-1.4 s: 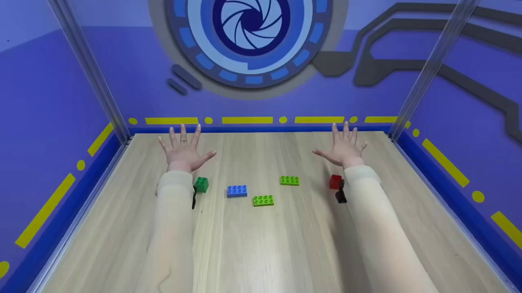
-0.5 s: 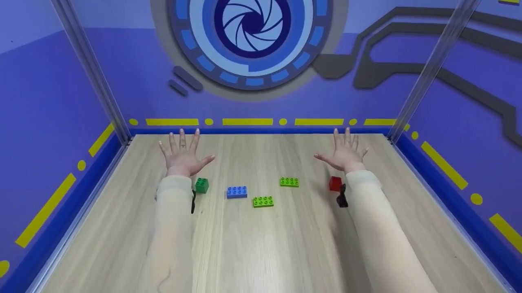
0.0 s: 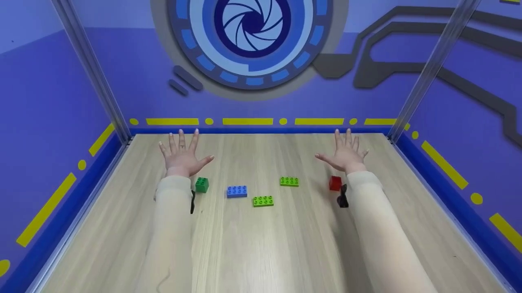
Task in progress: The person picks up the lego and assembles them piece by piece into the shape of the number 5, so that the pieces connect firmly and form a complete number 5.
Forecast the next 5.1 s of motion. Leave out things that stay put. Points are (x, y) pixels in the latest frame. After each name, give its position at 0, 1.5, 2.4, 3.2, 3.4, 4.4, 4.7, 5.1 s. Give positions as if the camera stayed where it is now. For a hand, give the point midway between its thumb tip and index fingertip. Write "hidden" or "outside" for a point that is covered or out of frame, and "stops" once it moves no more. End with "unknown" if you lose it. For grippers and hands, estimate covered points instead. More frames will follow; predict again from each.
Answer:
lime green flat lego plate: (263, 201) (263, 201) (263, 201) (263, 203) (263, 204) (262, 211) stops
red square lego brick: (335, 183) (335, 183) (335, 183) (334, 183) (332, 184) (283, 192) (273, 198) (270, 203)
left hand: (209, 146) (230, 174) (259, 200) (260, 204) (259, 206) (259, 212) stops
right hand: (329, 145) (349, 169) (342, 180) (339, 185) (336, 186) (287, 195) (277, 200) (274, 205)

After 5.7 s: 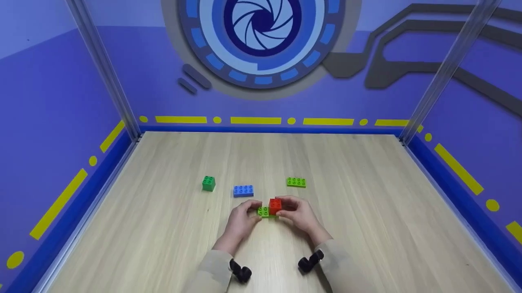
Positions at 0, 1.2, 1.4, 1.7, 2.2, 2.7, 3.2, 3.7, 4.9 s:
left hand: (265, 213) (265, 212) (265, 213) (265, 212) (265, 213) (265, 212) (265, 213) (265, 212) (246, 197)

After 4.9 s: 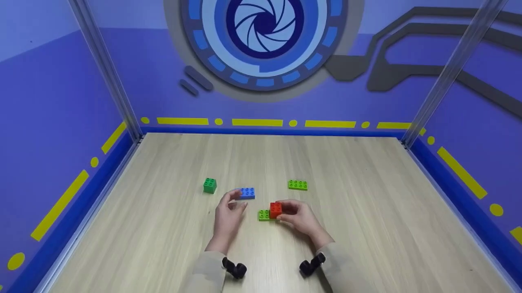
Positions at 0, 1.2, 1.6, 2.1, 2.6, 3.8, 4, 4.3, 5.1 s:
blue rectangular lego brick: (246, 194) (246, 193) (247, 196) (251, 196) (260, 199) (269, 203) stops
left hand: (247, 199) (243, 196) (245, 200) (249, 201) (257, 202) (265, 205) stops

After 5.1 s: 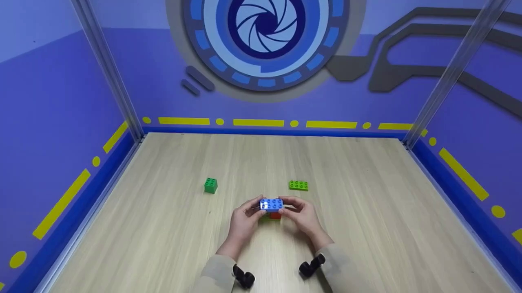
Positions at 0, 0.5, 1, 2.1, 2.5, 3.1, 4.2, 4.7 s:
left hand: (267, 205) (266, 206) (267, 206) (267, 206) (267, 206) (266, 206) (265, 205) (257, 201)

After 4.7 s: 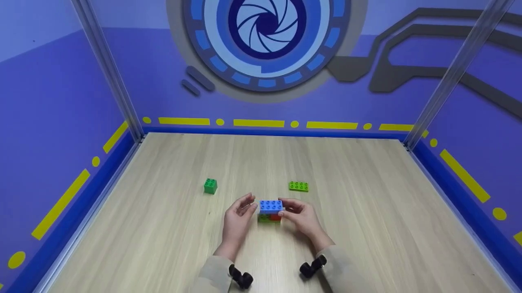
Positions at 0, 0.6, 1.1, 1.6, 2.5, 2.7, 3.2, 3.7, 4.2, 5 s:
dark green square lego brick: (210, 186) (210, 186) (210, 186) (210, 186) (210, 186) (211, 186) (213, 188) (221, 189) (231, 192) (246, 194)
left hand: (257, 202) (241, 195) (218, 191) (211, 187) (213, 189) (214, 189) (215, 190) (223, 192) (231, 194) (245, 196)

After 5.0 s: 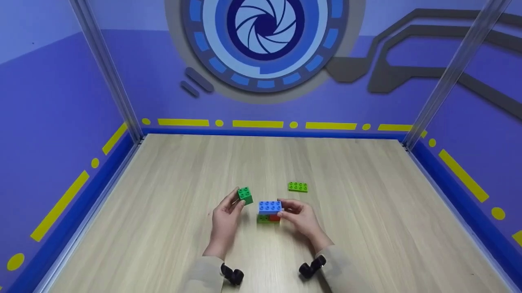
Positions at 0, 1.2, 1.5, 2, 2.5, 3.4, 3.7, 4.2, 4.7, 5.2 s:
dark green square lego brick: (245, 195) (259, 202) stops
left hand: (245, 197) (259, 202) stops

